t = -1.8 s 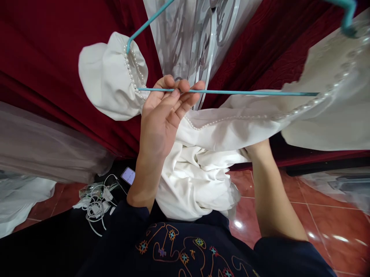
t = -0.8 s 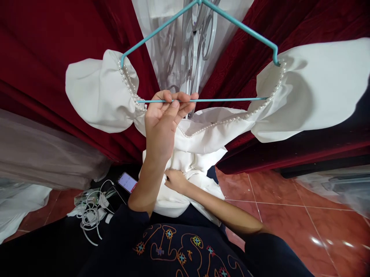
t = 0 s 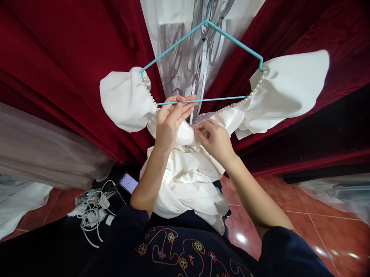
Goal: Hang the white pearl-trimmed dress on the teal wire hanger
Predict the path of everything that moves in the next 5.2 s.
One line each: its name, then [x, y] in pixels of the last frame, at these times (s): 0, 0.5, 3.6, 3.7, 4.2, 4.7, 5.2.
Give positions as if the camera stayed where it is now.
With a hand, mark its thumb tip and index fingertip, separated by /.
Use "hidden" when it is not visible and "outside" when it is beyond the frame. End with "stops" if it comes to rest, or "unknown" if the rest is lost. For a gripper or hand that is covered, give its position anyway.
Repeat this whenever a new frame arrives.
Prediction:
white pearl-trimmed dress: [191, 152] [187, 153] [186, 153] [186, 152] [184, 151] [184, 158] [189, 154]
teal wire hanger: [203, 65] [206, 66] [205, 65] [205, 65] [204, 66] [200, 65] [195, 67]
left hand: [181, 103]/[183, 103] [175, 111]/[179, 109] [158, 92]/[135, 70] [157, 95]/[140, 69] [103, 90]/[106, 79] [163, 117]/[172, 110] [163, 107]/[168, 106]
right hand: [197, 132]/[195, 127] [194, 128]/[190, 117] [197, 113]/[191, 105] [197, 113]/[191, 105] [199, 106]/[194, 107] [195, 107]/[190, 105] [258, 82]/[261, 73]

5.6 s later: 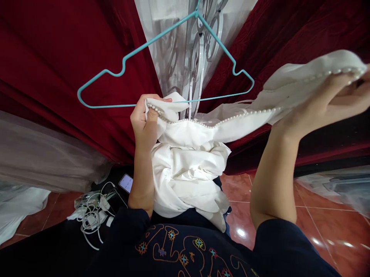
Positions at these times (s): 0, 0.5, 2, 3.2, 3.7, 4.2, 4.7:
white pearl-trimmed dress: [191, 152] [190, 157] [185, 159] [186, 158] [187, 157] [194, 156] [195, 152]
teal wire hanger: [188, 63] [198, 64] [206, 62] [205, 62] [206, 64] [206, 62] [194, 63]
left hand: [156, 104]/[162, 103] [166, 117]/[172, 114] unknown
right hand: [355, 79]/[338, 72] [209, 103]/[203, 102] [211, 105]/[208, 105] [210, 106]/[206, 105] [212, 105]/[208, 105] [225, 105]/[221, 98] [305, 45]/[296, 43]

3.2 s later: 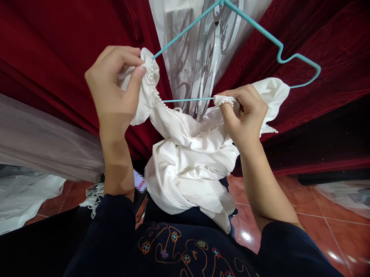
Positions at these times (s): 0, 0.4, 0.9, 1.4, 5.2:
white pearl-trimmed dress: [193, 155] [194, 155] [201, 154] [202, 150] [199, 151]
teal wire hanger: [220, 54] [220, 56] [220, 53] [207, 55] [213, 55]
left hand: [141, 82]/[145, 68] [122, 76]/[127, 68] [182, 93]/[202, 92] [176, 92]/[183, 102] [182, 101]/[188, 89]
right hand: [221, 102]/[217, 102] [224, 102]/[219, 101] [239, 101]/[235, 93] [344, 29]/[332, 28] unknown

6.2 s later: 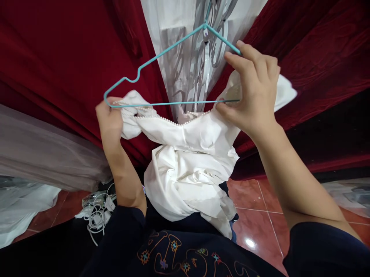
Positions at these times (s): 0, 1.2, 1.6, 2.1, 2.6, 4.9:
white pearl-trimmed dress: [191, 152] [195, 156] [193, 161] [187, 160] [190, 162] hidden
teal wire hanger: [199, 68] [191, 67] [200, 67] [208, 68] [214, 69] [198, 69]
right hand: [220, 103]/[224, 58] [278, 99]/[271, 101] [203, 108]/[194, 99] [209, 109]/[206, 108] [212, 112]/[210, 110] unknown

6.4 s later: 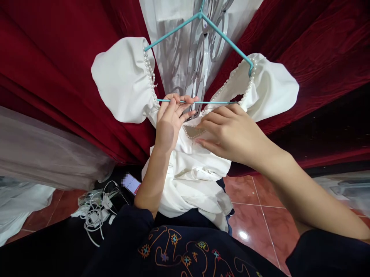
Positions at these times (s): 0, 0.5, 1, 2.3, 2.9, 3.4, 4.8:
white pearl-trimmed dress: [194, 158] [192, 157] [194, 154] [194, 151] [193, 150] [192, 157] [189, 160]
teal wire hanger: [199, 63] [201, 63] [203, 63] [203, 62] [200, 63] [197, 63] [215, 67]
left hand: [174, 98]/[179, 105] [179, 99]/[181, 105] [184, 118]/[186, 109] [153, 105]/[152, 96] [152, 106]/[150, 105] [154, 108]/[151, 107] [135, 83]/[117, 31]
right hand: [197, 140]/[200, 130] [208, 129]/[196, 130] [202, 112]/[198, 103] [217, 105]/[204, 99] [315, 64]/[314, 63] [314, 122]/[300, 128] [215, 110]/[209, 112]

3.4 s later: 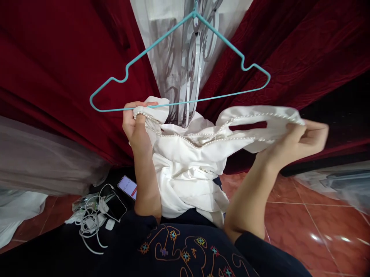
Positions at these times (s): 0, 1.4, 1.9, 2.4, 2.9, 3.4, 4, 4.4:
white pearl-trimmed dress: [188, 158] [184, 161] [193, 161] [193, 160] [195, 151] [193, 155] [193, 154] [183, 154]
teal wire hanger: [190, 63] [207, 67] [205, 63] [195, 66] [192, 65] [192, 66] [196, 64] [199, 65]
left hand: [147, 109]/[144, 108] [127, 83]/[105, 30] [168, 107]/[179, 104] [159, 101]/[164, 111] [156, 97]/[161, 109] [156, 99]/[161, 109] [159, 99]/[167, 109] [144, 112]/[138, 103]
right hand: [303, 120]/[290, 126] [209, 110]/[203, 112] [209, 112]/[200, 105] [281, 129]/[288, 135] [333, 27]/[365, 25] [298, 19]/[299, 8] [214, 97]/[204, 92] [197, 109]/[192, 106]

